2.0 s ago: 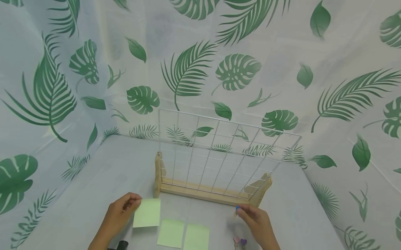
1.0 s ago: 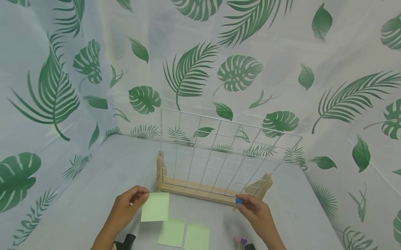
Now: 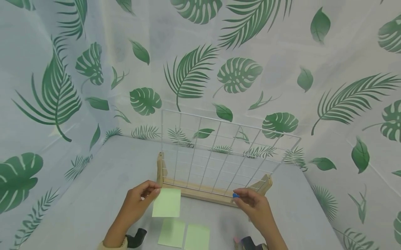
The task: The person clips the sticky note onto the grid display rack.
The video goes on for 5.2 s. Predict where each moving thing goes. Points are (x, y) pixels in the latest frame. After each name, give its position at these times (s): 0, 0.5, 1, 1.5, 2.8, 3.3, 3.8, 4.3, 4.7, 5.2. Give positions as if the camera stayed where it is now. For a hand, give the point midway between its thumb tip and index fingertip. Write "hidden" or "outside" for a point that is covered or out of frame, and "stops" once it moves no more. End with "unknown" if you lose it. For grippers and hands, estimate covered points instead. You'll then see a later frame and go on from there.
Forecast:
light green sticky note: (167, 203) (170, 200) (173, 195) (179, 194) (182, 175) (182, 170) (181, 164) (180, 155) (182, 154) (184, 151)
blue heart clothespin: (235, 197) (233, 192) (231, 189) (230, 186) (222, 178) (217, 171) (214, 167) (215, 160) (213, 157) (210, 152)
left hand: (168, 188) (171, 186) (175, 180) (180, 178) (181, 162) (180, 156) (179, 149) (178, 141) (180, 139) (181, 137)
right hand: (239, 195) (237, 190) (236, 187) (235, 185) (229, 176) (224, 170) (222, 165) (221, 159) (220, 156) (217, 151)

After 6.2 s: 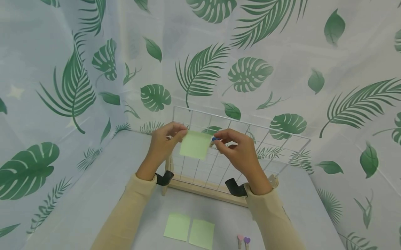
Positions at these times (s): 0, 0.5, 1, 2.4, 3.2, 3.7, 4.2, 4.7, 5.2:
light green sticky note: (195, 144) (195, 142) (195, 139) (195, 134) stops
blue heart clothespin: (214, 141) (211, 137) (209, 132) (199, 123) stops
left hand: (194, 130) (193, 128) (193, 126) (195, 123) (192, 123) (192, 127) (195, 134) (198, 143) (201, 150)
right hand: (222, 140) (220, 136) (217, 132) (205, 121) (216, 125) (219, 135) (225, 146) (231, 155) (236, 161)

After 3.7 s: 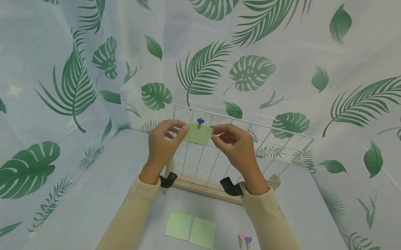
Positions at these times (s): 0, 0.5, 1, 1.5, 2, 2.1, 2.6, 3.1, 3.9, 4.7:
left hand: (192, 126) (196, 134) (199, 143) (201, 149) (202, 157) (202, 158) (200, 164) (198, 168) (197, 173) (195, 182)
right hand: (220, 134) (226, 145) (232, 155) (238, 161) (243, 167) (244, 169) (244, 175) (248, 180) (251, 187) (252, 195)

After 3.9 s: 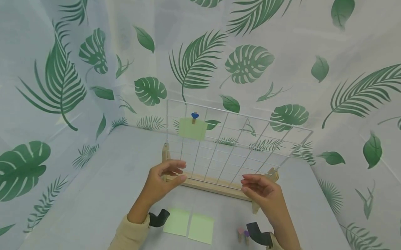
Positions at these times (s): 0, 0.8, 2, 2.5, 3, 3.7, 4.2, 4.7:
left hand: (193, 170) (191, 179) (189, 191) (186, 196) (185, 198) (183, 200) (180, 203) (177, 208)
right hand: (248, 183) (250, 191) (249, 203) (248, 207) (248, 211) (248, 218) (246, 224) (245, 227)

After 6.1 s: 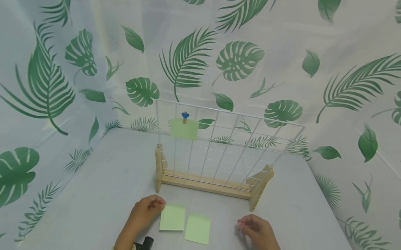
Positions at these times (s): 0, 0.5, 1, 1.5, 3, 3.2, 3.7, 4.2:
light green sticky note: (172, 217) (173, 215) (176, 214) (177, 215) (185, 207) (187, 205) (190, 199) (195, 195)
pink heart clothespin: (240, 226) (242, 219) (243, 214) (243, 212) (244, 202) (245, 201) (247, 195) (248, 190)
left hand: (171, 204) (173, 201) (176, 200) (177, 200) (185, 191) (186, 189) (189, 183) (194, 179)
right hand: (245, 222) (248, 215) (248, 208) (248, 208) (249, 199) (250, 196) (251, 190) (252, 186)

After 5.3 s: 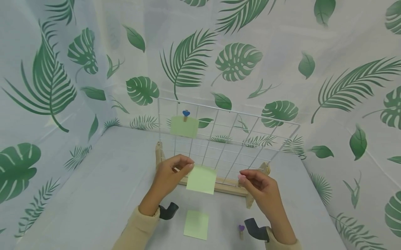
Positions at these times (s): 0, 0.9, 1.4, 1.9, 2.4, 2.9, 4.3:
light green sticky note: (202, 179) (209, 171) (213, 166) (215, 161) (216, 154) (217, 152) (212, 152)
pink heart clothespin: (241, 181) (238, 171) (238, 166) (237, 162) (235, 158) (236, 153) (215, 197)
left hand: (200, 164) (207, 156) (212, 152) (212, 147) (212, 141) (214, 138) (208, 140)
right hand: (246, 176) (244, 169) (243, 165) (244, 161) (243, 157) (243, 152) (225, 184)

